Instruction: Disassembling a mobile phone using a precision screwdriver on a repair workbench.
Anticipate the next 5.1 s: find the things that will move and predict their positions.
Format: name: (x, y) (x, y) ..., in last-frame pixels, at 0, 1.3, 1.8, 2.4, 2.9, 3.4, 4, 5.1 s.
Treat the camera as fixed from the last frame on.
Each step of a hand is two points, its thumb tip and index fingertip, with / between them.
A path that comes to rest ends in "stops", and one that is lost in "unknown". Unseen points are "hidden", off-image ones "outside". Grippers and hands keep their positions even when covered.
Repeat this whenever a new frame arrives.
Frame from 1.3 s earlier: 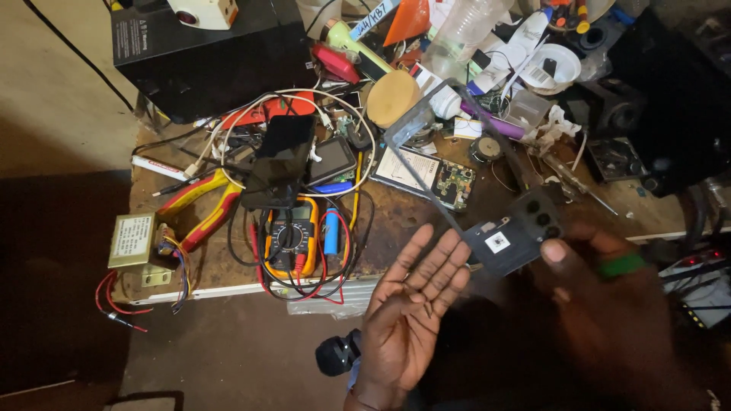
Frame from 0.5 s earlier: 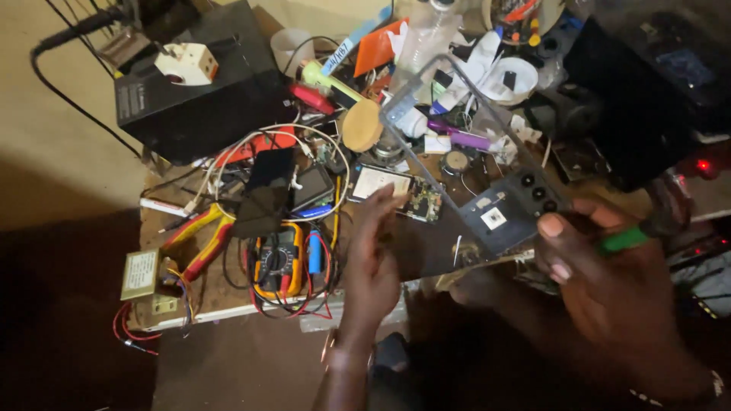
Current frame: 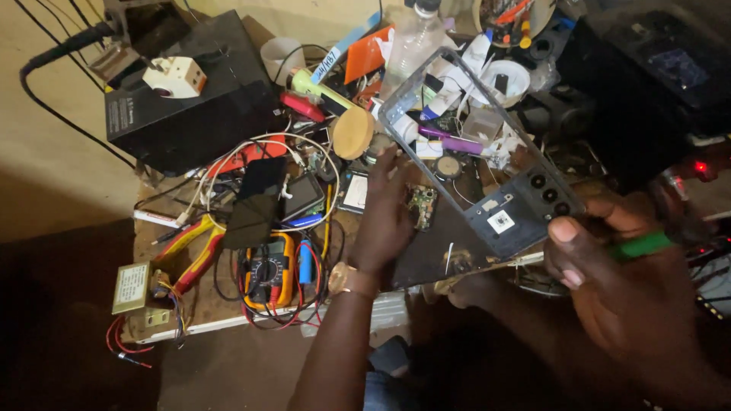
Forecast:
dark grey phone back frame: (480, 154) (481, 154) (318, 322) (297, 313) (290, 316) (291, 314) (290, 317) (311, 326)
green precision screwdriver: (640, 245) (638, 245) (430, 331) (408, 214) (415, 211) (418, 207) (433, 208) (487, 246)
opened phone body with exposed battery and board: (383, 199) (383, 199) (383, 199) (383, 199) (384, 207) (374, 220) (388, 205) (378, 212)
left hand: (396, 212)/(414, 160) (402, 406)/outside (356, 331)/(370, 290) (330, 324)/(355, 285) (321, 323)/(348, 285) (322, 322)/(347, 284) (321, 322)/(347, 283) (341, 329)/(365, 285)
right hand: (560, 230)/(561, 203) (560, 222)/(569, 210) (396, 328)/(387, 326) (391, 235)/(399, 188) (397, 236)/(404, 202) (395, 227)/(402, 221) (404, 233)/(421, 199) (486, 216)/(453, 234)

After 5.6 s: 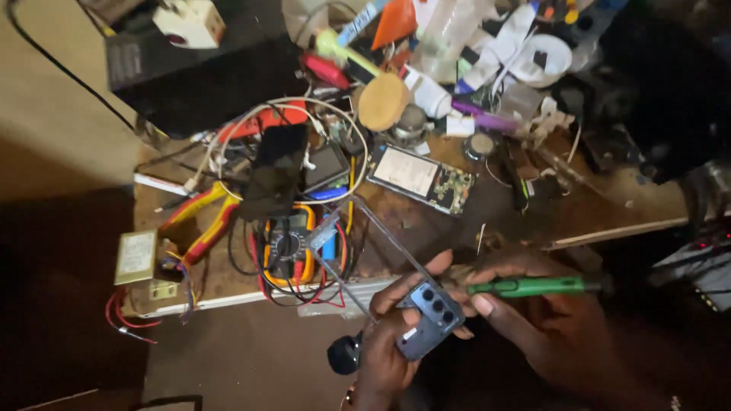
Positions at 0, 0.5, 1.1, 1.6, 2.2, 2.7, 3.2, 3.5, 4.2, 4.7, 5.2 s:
dark grey phone back frame: (384, 277) (382, 286) (371, 281) (385, 276) (383, 279) (397, 278) (407, 276) (410, 278) (413, 284) stops
green precision screwdriver: (525, 287) (534, 307) (532, 354) (543, 372) (525, 350) (562, 315) (555, 311) (556, 309) (552, 304) (554, 300) (545, 303)
left hand: (418, 306)/(446, 257) (427, 317)/(441, 270) (412, 316)/(422, 307) (426, 315)/(427, 299) (430, 314)/(429, 301) (448, 312)/(448, 299) (451, 318)/(454, 307) (454, 321)/(456, 308) (458, 325)/(461, 318) stops
right hand: (480, 300)/(475, 282) (470, 306)/(458, 290) (481, 343)/(479, 322) (506, 364)/(475, 335) (477, 337)/(461, 322) (495, 310)/(504, 299) (495, 310)/(502, 304) (493, 313)/(505, 311) (492, 317)/(504, 311) (500, 305)/(517, 307) (488, 312)/(505, 313)

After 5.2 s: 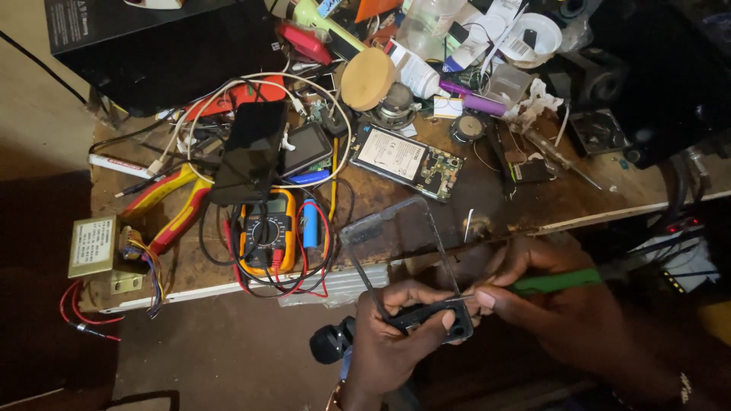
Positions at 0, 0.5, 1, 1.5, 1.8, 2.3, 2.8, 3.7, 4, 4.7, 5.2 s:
green precision screwdriver: (539, 284) (546, 274) (549, 277) (541, 300) (542, 295) (556, 286) (541, 297) (555, 301) (557, 307) (555, 304) (543, 302)
left hand: (453, 311)/(454, 302) (453, 309)/(454, 300) (452, 311)/(453, 301) (455, 307)/(455, 301) (457, 313)/(455, 310) (456, 310)/(448, 277) (454, 314)/(450, 287) (439, 309)/(440, 289) stops
right hand: (480, 295)/(498, 296) (494, 280)/(513, 287) (494, 282)/(512, 289) (481, 306)/(493, 302) (482, 310)/(496, 302) (494, 298)/(512, 292) (485, 306)/(503, 294) (490, 306)/(498, 292) (488, 310)/(481, 303) (489, 303)/(481, 303) (482, 305)/(477, 303)

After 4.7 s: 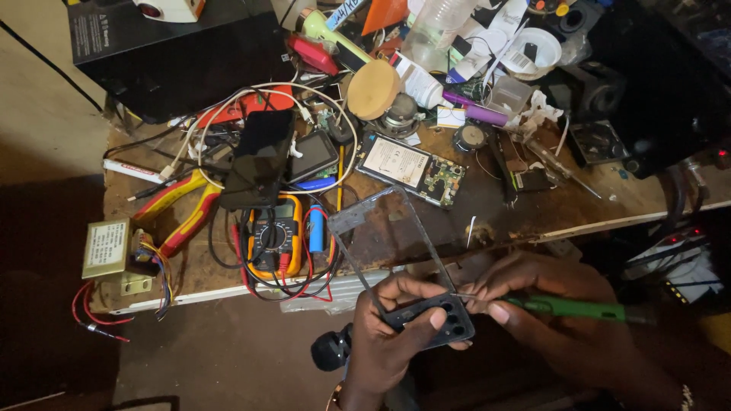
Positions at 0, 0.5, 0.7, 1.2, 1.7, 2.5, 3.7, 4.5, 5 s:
dark grey phone back frame: (401, 269) (401, 269) (398, 269) (400, 269) (405, 269) (405, 269) (332, 295) (394, 331) (395, 338)
green precision screwdriver: (554, 306) (542, 305) (544, 300) (548, 303) (540, 290) (550, 292) (532, 330) (530, 329) (522, 319)
left hand: (442, 312)/(443, 297) (443, 313)/(443, 299) (440, 312)/(440, 300) (444, 313)/(445, 299) (449, 314)/(448, 302) (450, 309)/(447, 299) (365, 323)/(377, 318) (444, 367)/(434, 358) (448, 372)/(438, 363)
right hand: (490, 306)/(483, 305) (483, 307)/(478, 306) (485, 308)/(481, 302) (488, 307)/(484, 304) (489, 304)/(483, 301) (488, 299)/(484, 299) (500, 355)/(489, 352) (479, 353)/(471, 355) (476, 336)/(473, 340)

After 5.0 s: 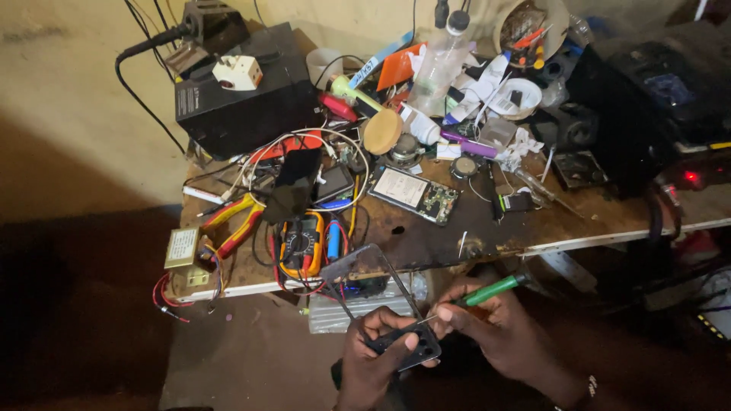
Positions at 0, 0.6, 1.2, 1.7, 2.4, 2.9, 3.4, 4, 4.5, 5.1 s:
dark grey phone back frame: (379, 308) (380, 305) (365, 312) (347, 317) outside (409, 357) (456, 377) outside (390, 400) (465, 343)
green precision screwdriver: (477, 297) (478, 304) (456, 337) (389, 310) outside (519, 366) (575, 404) outside outside (637, 406)
left hand: (417, 333)/(413, 331) (413, 331)/(410, 327) (395, 338)/(391, 327) (380, 346)/(374, 341) outside (456, 401)/(447, 388) outside/(491, 406) outside outside (520, 409)/(505, 386)
right hand: (441, 309)/(441, 314) (437, 316)/(437, 317) (416, 353)/(415, 349) (359, 346)/(373, 352) outside (478, 378)/(473, 376) (527, 404)/outside outside outside outside

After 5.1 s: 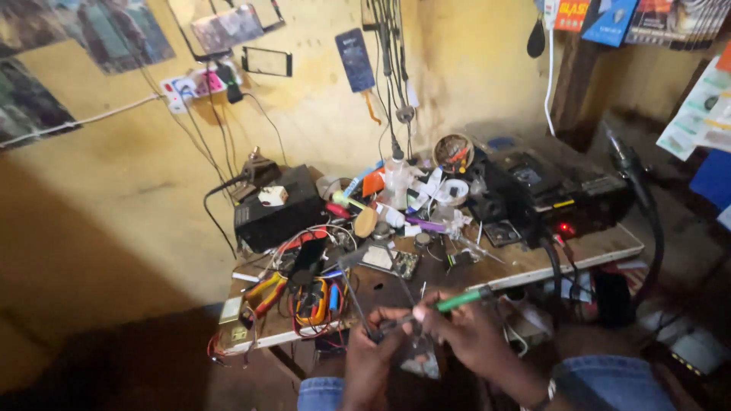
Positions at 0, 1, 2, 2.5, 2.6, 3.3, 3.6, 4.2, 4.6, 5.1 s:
dark grey phone back frame: (383, 295) (365, 195) (361, 206) (377, 215) (375, 217) (361, 212) stops
green precision screwdriver: (450, 304) (442, 190) (431, 190) (441, 193) (436, 193) (429, 195) (428, 196) stops
left hand: (410, 324)/(407, 319) (389, 216)/(390, 216) (384, 228)/(386, 225) (395, 234)/(397, 230) (393, 233)/(396, 232) (384, 230)/(390, 230) stops
right hand: (415, 311)/(417, 320) (412, 202)/(411, 203) (407, 200)/(404, 207) (414, 204)/(409, 209) (412, 204)/(407, 206) (403, 207)/(399, 211) stops

